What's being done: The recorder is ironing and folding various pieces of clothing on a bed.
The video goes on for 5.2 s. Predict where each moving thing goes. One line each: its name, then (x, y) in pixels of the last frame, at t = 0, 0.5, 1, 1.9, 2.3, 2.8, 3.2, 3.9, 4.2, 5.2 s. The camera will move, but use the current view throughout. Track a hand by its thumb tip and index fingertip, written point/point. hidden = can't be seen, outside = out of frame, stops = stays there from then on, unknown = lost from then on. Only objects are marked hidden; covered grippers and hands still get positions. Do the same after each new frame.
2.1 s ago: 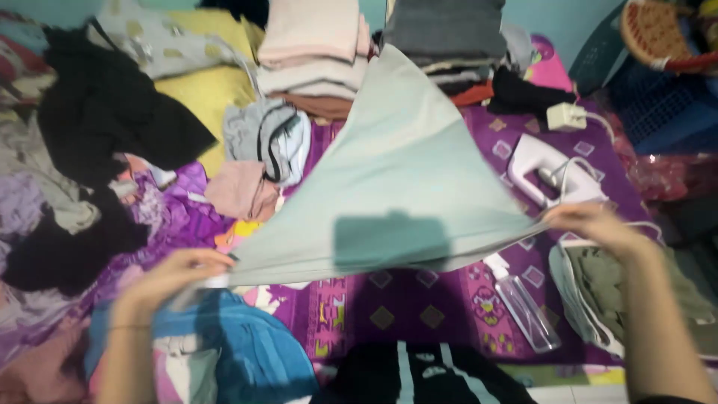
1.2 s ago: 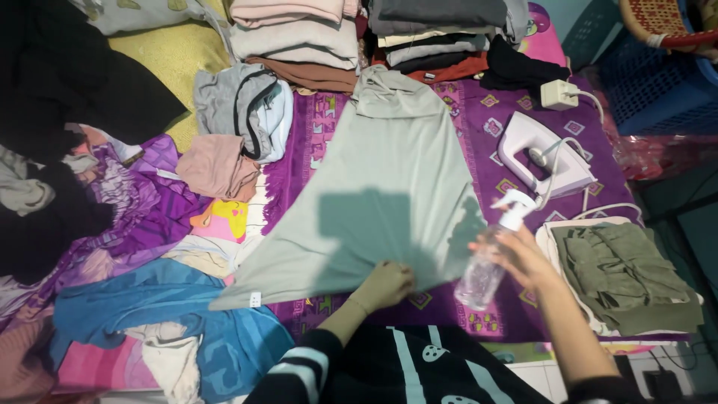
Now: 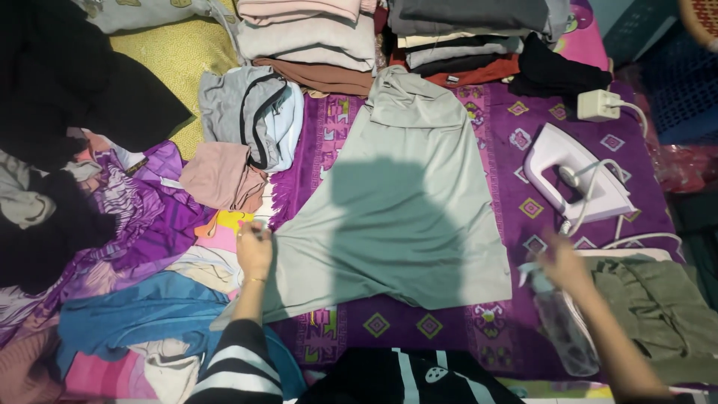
pale sage-green hijab: (393, 213) (396, 214) (389, 197) (389, 197) (389, 197) (389, 197) (389, 197) (390, 199) (389, 239) (404, 221)
white and lilac iron: (574, 177) (579, 158) (415, 256) (352, 221) (430, 152) (410, 229) (506, 155) (518, 158) (519, 162) (412, 161)
left hand: (274, 229)/(267, 230) (352, 305)/(354, 300) (324, 217)/(307, 196) (297, 179)/(287, 172) (387, 209)/(376, 184) (354, 185)/(347, 172) (335, 180)/(324, 163) (302, 241)/(305, 244) (324, 216)/(324, 214) (382, 113)/(378, 107)
right hand: (526, 263)/(534, 236) (556, 164)/(566, 146) (415, 273)/(425, 253) (344, 241)/(360, 226) (426, 147)/(450, 149) (403, 233)/(417, 222) (494, 148)/(522, 153) (497, 238)/(493, 242) (531, 171)/(541, 159) (405, 168)/(420, 159)

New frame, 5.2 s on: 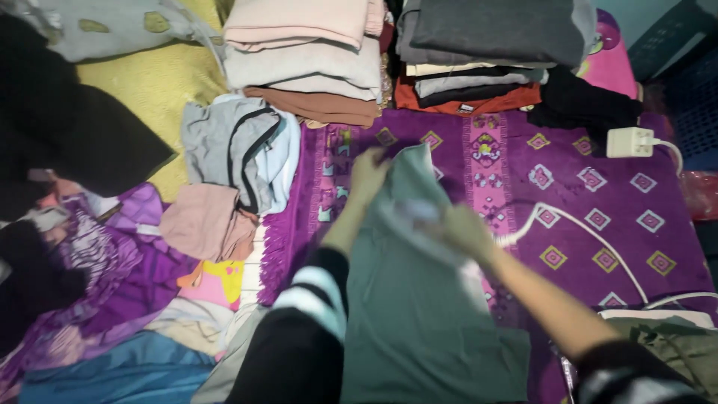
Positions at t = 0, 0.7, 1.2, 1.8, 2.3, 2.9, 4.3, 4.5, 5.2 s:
pale sage-green hijab: (415, 297) (388, 305) (401, 302) (401, 302) (375, 311) (280, 307) outside (422, 252) (366, 269)
white and lilac iron: (426, 228) (422, 273) (393, 231) (511, 200) (578, 213) stops
left hand: (391, 166)/(388, 157) (339, 239)/(339, 242) (370, 236)/(347, 217) (402, 250)/(391, 222) (401, 273)/(410, 244) (266, 77)/(283, 30) outside (114, 205)/(120, 185) (248, 291)/(242, 290)
right hand: (418, 235)/(434, 222) (410, 256)/(424, 268) (381, 214)/(402, 211) (503, 175)/(518, 187) (435, 276)/(438, 271) (409, 258)/(416, 222) outside (665, 262)/(670, 226) (527, 273)/(517, 257)

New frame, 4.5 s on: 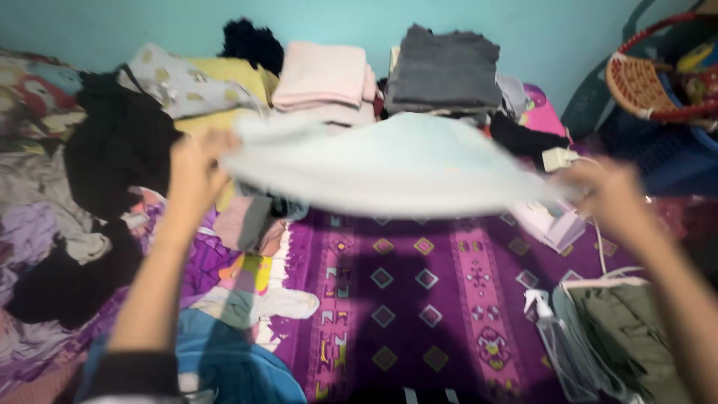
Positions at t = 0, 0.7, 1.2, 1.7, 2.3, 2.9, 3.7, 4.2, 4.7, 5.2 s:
pale sage-green hijab: (393, 166) (373, 269) (364, 257) stops
white and lilac iron: (552, 219) (552, 219) (507, 229) (421, 251) (384, 296) (377, 238) (334, 274) (425, 240) (425, 226) (533, 225)
left hand: (228, 160)/(235, 145) (276, 293)/(271, 294) (380, 315)/(381, 290) (352, 300)/(333, 279) (334, 281)/(315, 260) (353, 284)/(336, 264) (296, 264)/(279, 257) (368, 275)/(356, 254) (366, 275)/(354, 254) (336, 274)/(323, 254)
right hand: (568, 200)/(559, 172) (510, 266)/(500, 255) (508, 224)/(513, 221) (425, 250)/(428, 241) (379, 300)/(383, 291) (370, 223)/(380, 234) (321, 270)/(340, 266) (423, 226)/(438, 231) (418, 206)/(438, 213) (507, 234)/(512, 217)

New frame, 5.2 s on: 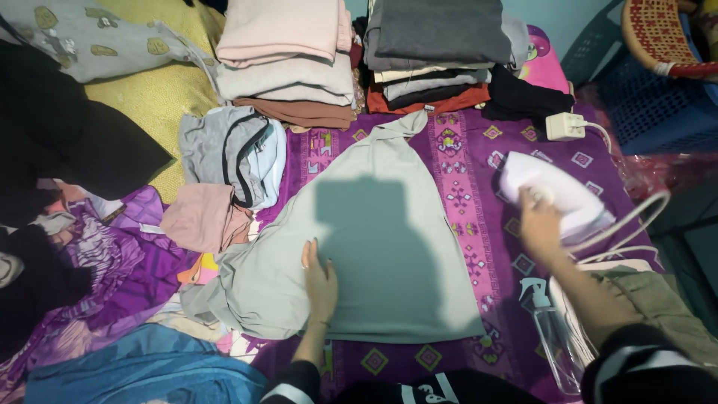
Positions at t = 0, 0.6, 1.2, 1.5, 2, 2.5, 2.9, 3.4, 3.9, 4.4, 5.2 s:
pale sage-green hijab: (359, 247) (304, 265) (348, 269) (344, 235) (368, 217) (384, 245) (410, 224) (431, 261) (418, 175) (426, 164) (311, 177)
left hand: (328, 260)/(311, 238) (365, 264)/(358, 231) (178, 153)/(188, 148) outside outside (75, 143)/(94, 117) (395, 229)/(428, 178) (404, 284)/(423, 276) (252, 207)/(272, 163) (105, 155)/(150, 134) (286, 85)/outside
right hand: (517, 208)/(524, 187) (382, 345)/(378, 323) (510, 289)/(505, 282) (560, 226)/(556, 216) (665, 135)/(677, 122) (704, 106)/(683, 85) (565, 181)/(536, 181) (584, 195)/(568, 188) (684, 13)/outside outside outside

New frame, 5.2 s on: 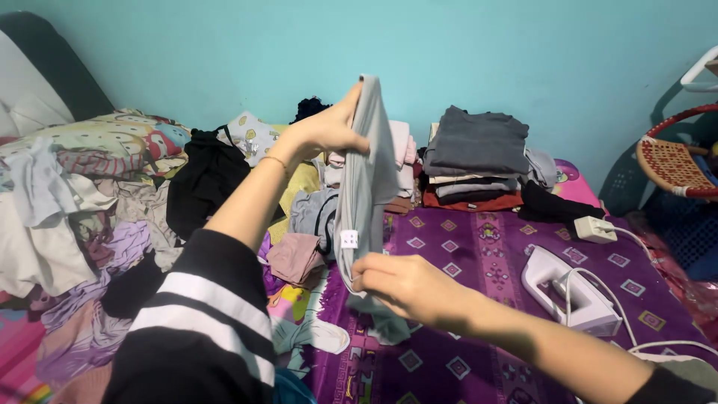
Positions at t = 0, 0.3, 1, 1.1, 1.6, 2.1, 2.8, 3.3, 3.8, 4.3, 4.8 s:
pale sage-green hijab: (368, 196) (384, 214) (426, 263) (425, 256) (421, 161) (413, 292) (406, 296) (413, 293) stops
white and lilac iron: (567, 292) (567, 292) (567, 292) (567, 292) (567, 292) (567, 292) (447, 302) (427, 352) (390, 281) (409, 343) (516, 281)
left hand: (365, 144)/(363, 82) (350, 170)/(388, 97) (369, 190)/(367, 195) (367, 165)/(371, 170) (333, 141)/(332, 124) (351, 356)/(351, 347) (337, 351)/(343, 348) (358, 337)/(356, 327) (383, 330)/(366, 315) (347, 306)/(338, 293) (385, 330)/(381, 309)
right hand: (376, 302)/(361, 289) (414, 264)/(391, 248) (505, 187)/(488, 182) (510, 163)/(499, 158) (549, 173)/(536, 166) (484, 371)/(477, 366) (447, 297)/(460, 298) (413, 351)/(434, 350) (380, 275)/(398, 280) (397, 357)/(412, 349) (515, 276)/(536, 271)

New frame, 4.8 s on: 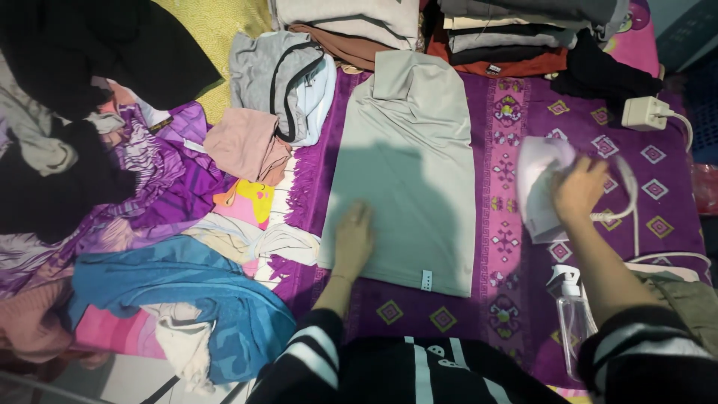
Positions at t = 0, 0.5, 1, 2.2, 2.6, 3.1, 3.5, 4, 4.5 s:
pale sage-green hijab: (404, 174) (401, 167) (436, 130) outside (402, 242) (500, 170) (508, 72) (509, 146) (478, 124)
white and lilac iron: (546, 189) (573, 209) stops
left hand: (370, 230)/(366, 206) (341, 240)/(331, 233) (453, 153)/(481, 107) unknown
right hand: (540, 175)/(568, 170) (443, 258)/(452, 250) (471, 164)/(472, 133) unknown

